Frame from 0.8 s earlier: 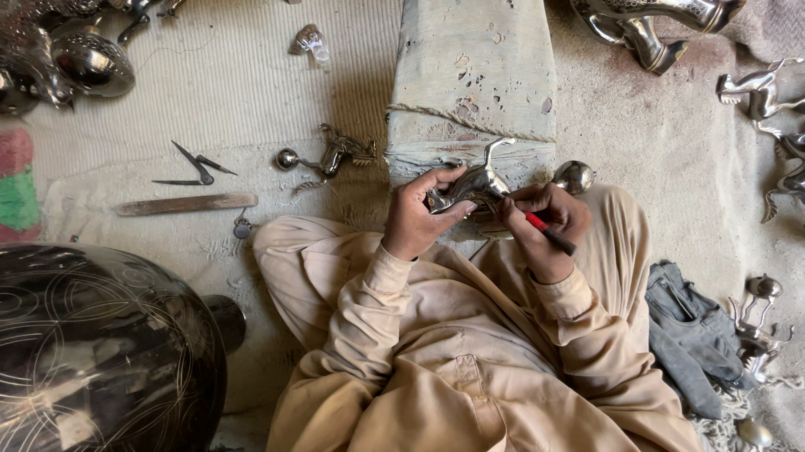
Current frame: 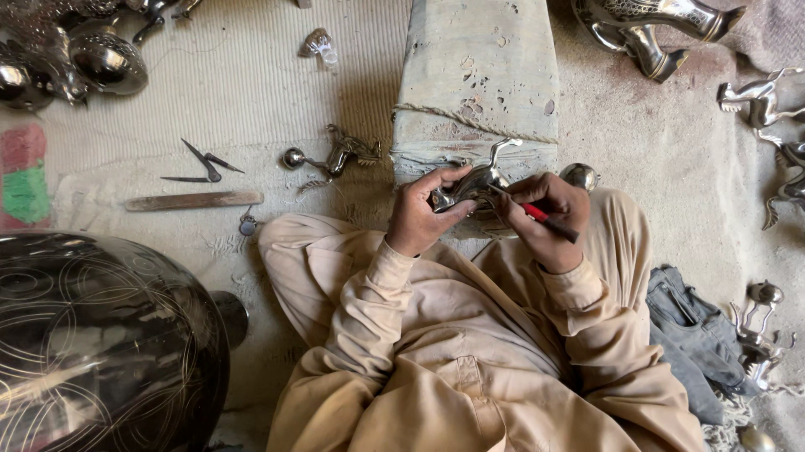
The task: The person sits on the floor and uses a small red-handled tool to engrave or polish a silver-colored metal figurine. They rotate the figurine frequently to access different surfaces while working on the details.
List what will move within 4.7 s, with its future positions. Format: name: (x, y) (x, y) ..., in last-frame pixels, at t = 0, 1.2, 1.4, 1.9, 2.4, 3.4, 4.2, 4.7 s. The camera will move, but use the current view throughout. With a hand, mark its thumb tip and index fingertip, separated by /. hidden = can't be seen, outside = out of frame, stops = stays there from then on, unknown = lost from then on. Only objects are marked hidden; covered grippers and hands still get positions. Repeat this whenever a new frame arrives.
right hand: (509, 199)/(521, 205) (507, 212)/(514, 210) (508, 216)/(516, 214) (512, 192)/(526, 201) (514, 197)/(523, 203) (512, 207)/(525, 214) (518, 197)/(531, 209) (513, 199)/(528, 213)

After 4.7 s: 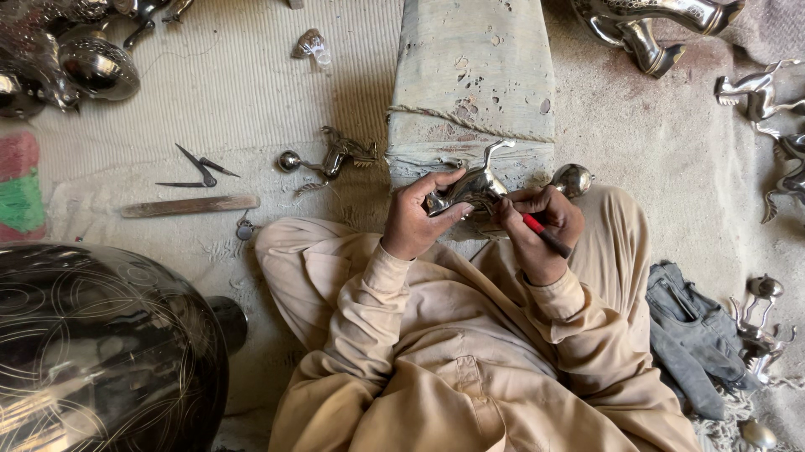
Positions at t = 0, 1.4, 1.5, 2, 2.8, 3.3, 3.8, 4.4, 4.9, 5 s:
silver horse figurine with ball base: (485, 186) (505, 204) (510, 203) (517, 199) (502, 166) (482, 181) (286, 146) (343, 144) (350, 152) (337, 163)
red-handled engraving tool: (536, 226) (622, 189) (617, 192) (620, 187) (600, 177) (594, 176) (591, 175) (599, 179) (622, 179) (610, 178)
left hand: (468, 209)/(462, 171) (469, 204)/(462, 172) (471, 216)/(466, 172) (462, 207)/(451, 185) (388, 165)/(399, 175) (406, 169)/(412, 177) (253, 143)/(266, 148) (309, 153)/(316, 153) (316, 154)/(294, 160) (316, 150)/(286, 149)
right hand: (508, 200)/(524, 214) (606, 162)/(612, 169) (598, 163)/(605, 171) (610, 172)/(616, 175) (593, 160)/(589, 161) (582, 160)/(581, 163) (580, 161)/(580, 161) (589, 166)/(594, 163) (614, 171)/(621, 162) (604, 171)/(606, 161)

